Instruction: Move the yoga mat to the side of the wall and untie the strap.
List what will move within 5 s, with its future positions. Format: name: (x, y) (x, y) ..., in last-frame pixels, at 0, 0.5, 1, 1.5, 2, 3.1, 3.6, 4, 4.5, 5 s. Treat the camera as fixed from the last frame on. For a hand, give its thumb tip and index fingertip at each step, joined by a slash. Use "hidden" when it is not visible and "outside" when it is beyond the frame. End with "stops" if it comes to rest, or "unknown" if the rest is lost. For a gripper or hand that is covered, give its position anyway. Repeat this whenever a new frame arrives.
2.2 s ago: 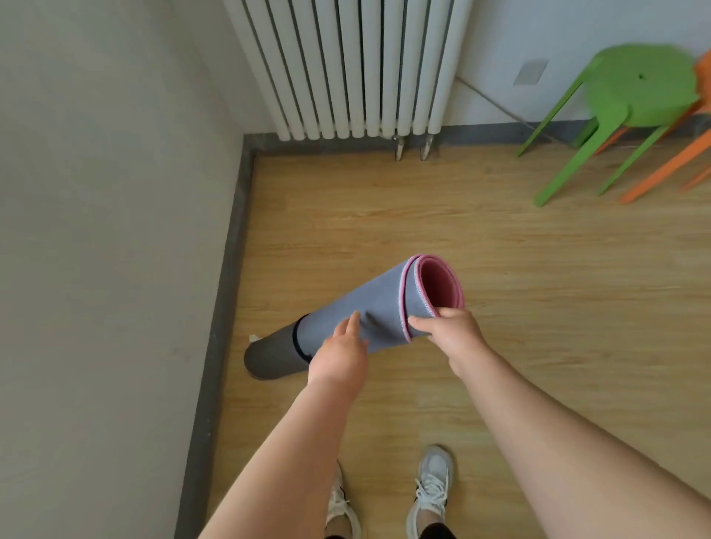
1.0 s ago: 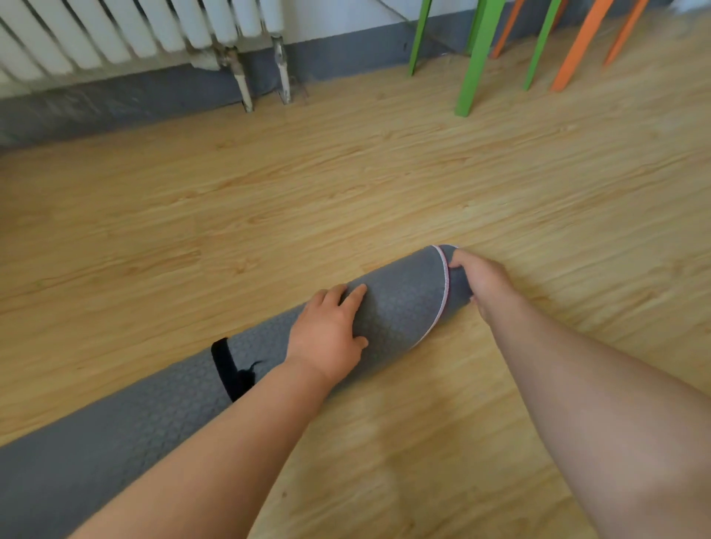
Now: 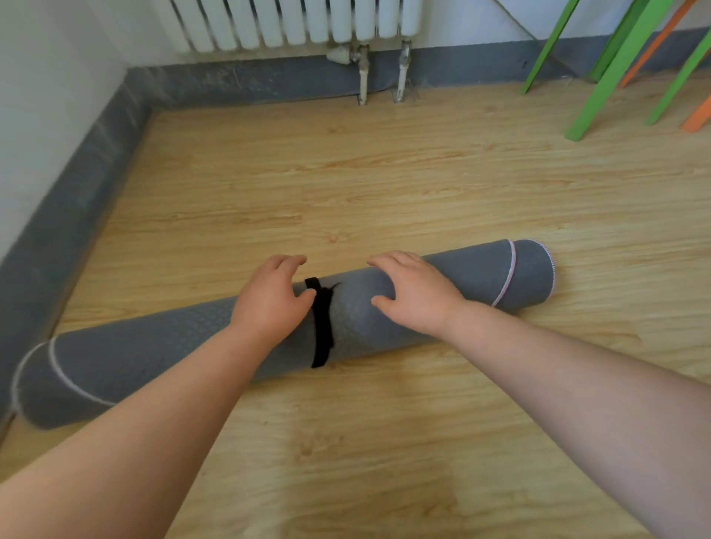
gray and pink yoga mat: (298, 331) (300, 325) (327, 319) (335, 315) (336, 315) (348, 321) (351, 333) (343, 328) (345, 325) (340, 311)
black strap: (322, 322) (319, 323) (342, 316) (351, 315) (346, 316) (345, 276) (352, 256) (368, 218) (359, 205) (365, 219)
left hand: (310, 286)/(303, 253) (286, 375)/(280, 281) (303, 358)/(306, 277) (319, 355)/(318, 269) (319, 355)/(319, 270) (339, 353)/(316, 279) (336, 374)/(330, 287) (323, 363)/(323, 292) (350, 316)/(317, 268) (374, 260)/(351, 212)
right hand: (373, 293)/(368, 255) (331, 342)/(316, 279) (357, 342)/(341, 272) (359, 337)/(353, 303) (345, 286)/(349, 280) (350, 273)/(346, 262) (374, 214)/(369, 219) (411, 166)/(401, 164) (405, 162)/(390, 166) (387, 180)/(382, 185)

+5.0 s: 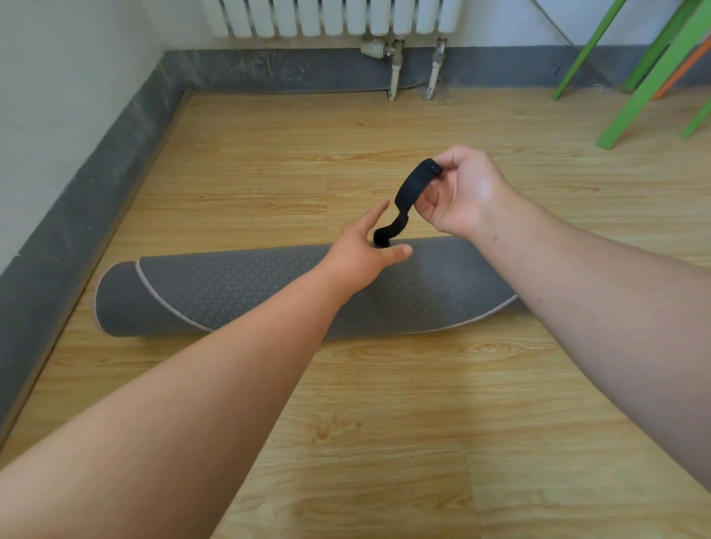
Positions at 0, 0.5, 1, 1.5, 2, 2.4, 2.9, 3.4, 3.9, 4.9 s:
black strap: (404, 202) (415, 223) (377, 187) (371, 255) (492, 278) hidden hidden hidden hidden hidden
left hand: (411, 244)/(389, 196) (392, 266)/(394, 272) (367, 228)/(371, 234) (365, 256)/(356, 259) unknown
right hand: (431, 165)/(426, 168) (453, 174)/(442, 175) (436, 211)/(426, 192) (421, 251)/(408, 240) outside unknown

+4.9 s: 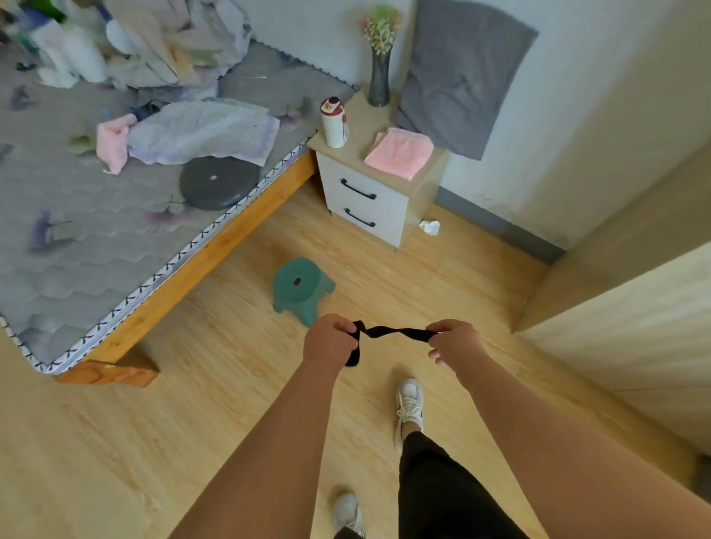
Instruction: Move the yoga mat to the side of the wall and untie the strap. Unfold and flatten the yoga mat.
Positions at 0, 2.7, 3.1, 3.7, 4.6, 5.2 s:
black strap: (380, 331) (372, 124) (372, 124) (372, 124) hidden hidden
right hand: (440, 343)/(425, 332) (383, 93)/(382, 101) (370, 105)/(369, 109) (310, 176)/(311, 174) (220, 410)/(223, 408) outside

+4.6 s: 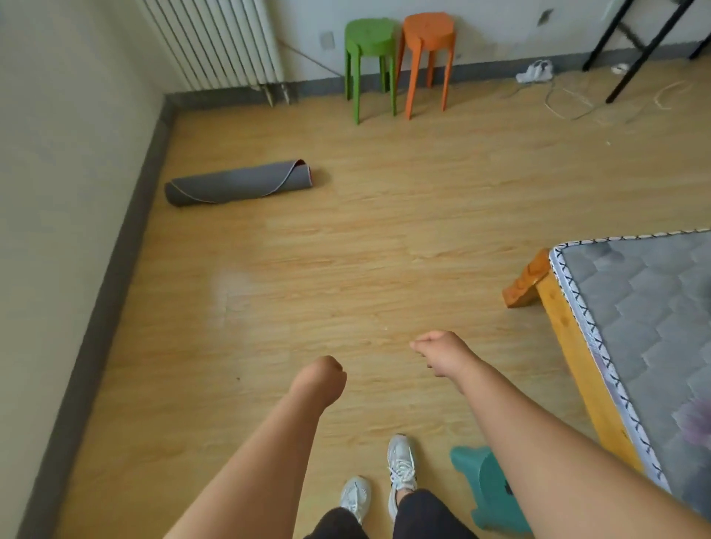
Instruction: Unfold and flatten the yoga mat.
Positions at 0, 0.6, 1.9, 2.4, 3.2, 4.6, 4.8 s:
gray and pink yoga mat: (239, 183) (239, 183) (239, 183) (239, 183) (239, 183) (237, 164) (237, 163)
left hand: (335, 374)/(337, 375) (233, 308)/(241, 308) (128, 126)/(133, 134) (142, 108)/(155, 115) (218, 176)/(223, 171) (229, 157)/(224, 152) (225, 157)/(224, 156)
right hand: (410, 342)/(412, 344) (279, 270)/(284, 273) (171, 121)/(175, 125) (179, 111)/(188, 115) (237, 176)/(236, 168) (243, 165)/(245, 155) (240, 153)/(243, 149)

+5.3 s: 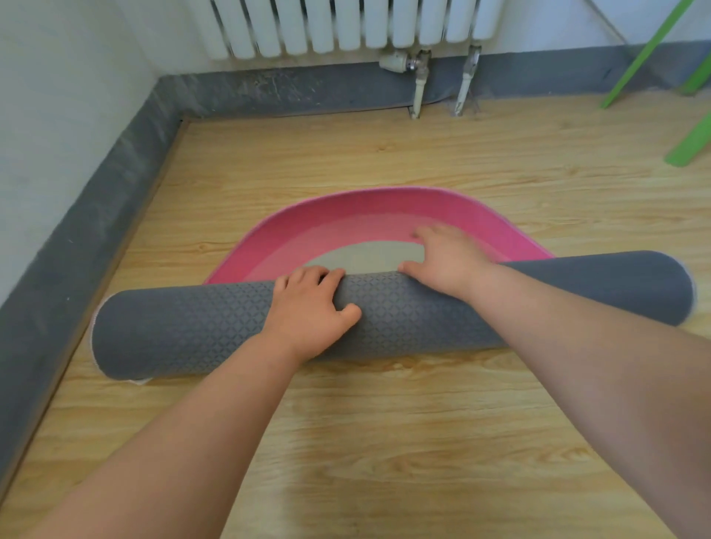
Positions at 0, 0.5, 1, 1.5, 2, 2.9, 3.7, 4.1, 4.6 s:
gray and pink yoga mat: (387, 302) (387, 310) (381, 300) (385, 301) (381, 312) (380, 300) (367, 243) (375, 264) (379, 307)
left hand: (354, 301)/(343, 268) (346, 360)/(349, 280) (341, 328)/(343, 272) (342, 337)/(348, 283) (348, 362)/(349, 289) (343, 339)/(351, 286) (334, 292)/(335, 227) (330, 292)/(331, 266) (340, 290)/(324, 300)
right hand: (403, 259)/(414, 229) (438, 355)/(410, 280) (425, 327)/(406, 265) (432, 337)/(410, 267) (390, 296)/(415, 307) (401, 358)/(383, 347) (392, 292)/(397, 312) (414, 230)/(416, 247) (413, 279)/(439, 291)

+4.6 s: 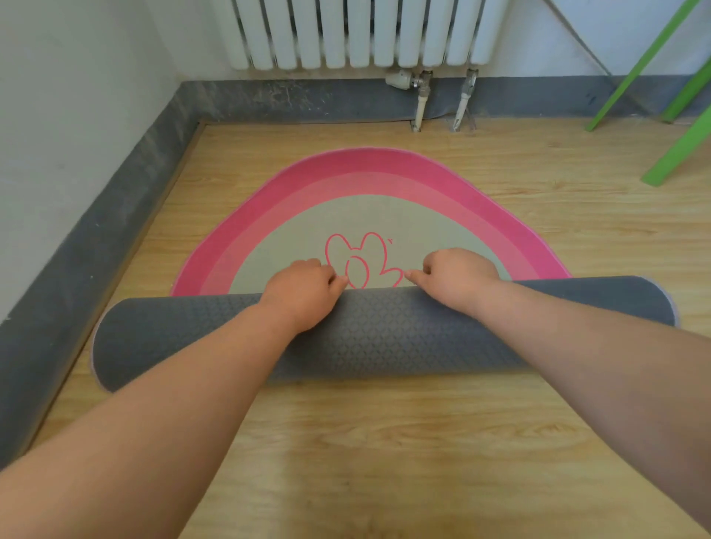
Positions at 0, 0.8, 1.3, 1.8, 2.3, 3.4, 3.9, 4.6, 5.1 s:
gray and pink yoga mat: (378, 289) (376, 343) (371, 341) (385, 379) (397, 408) outside outside hidden hidden
left hand: (344, 272)/(329, 283) (385, 371)/(356, 365) (382, 376)/(358, 385) (397, 491)/(366, 413) outside outside unknown
right hand: (408, 266)/(431, 279) (386, 354)/(402, 359) (392, 352)/(414, 364) (408, 421)/(439, 407) outside/(468, 496) outside unknown

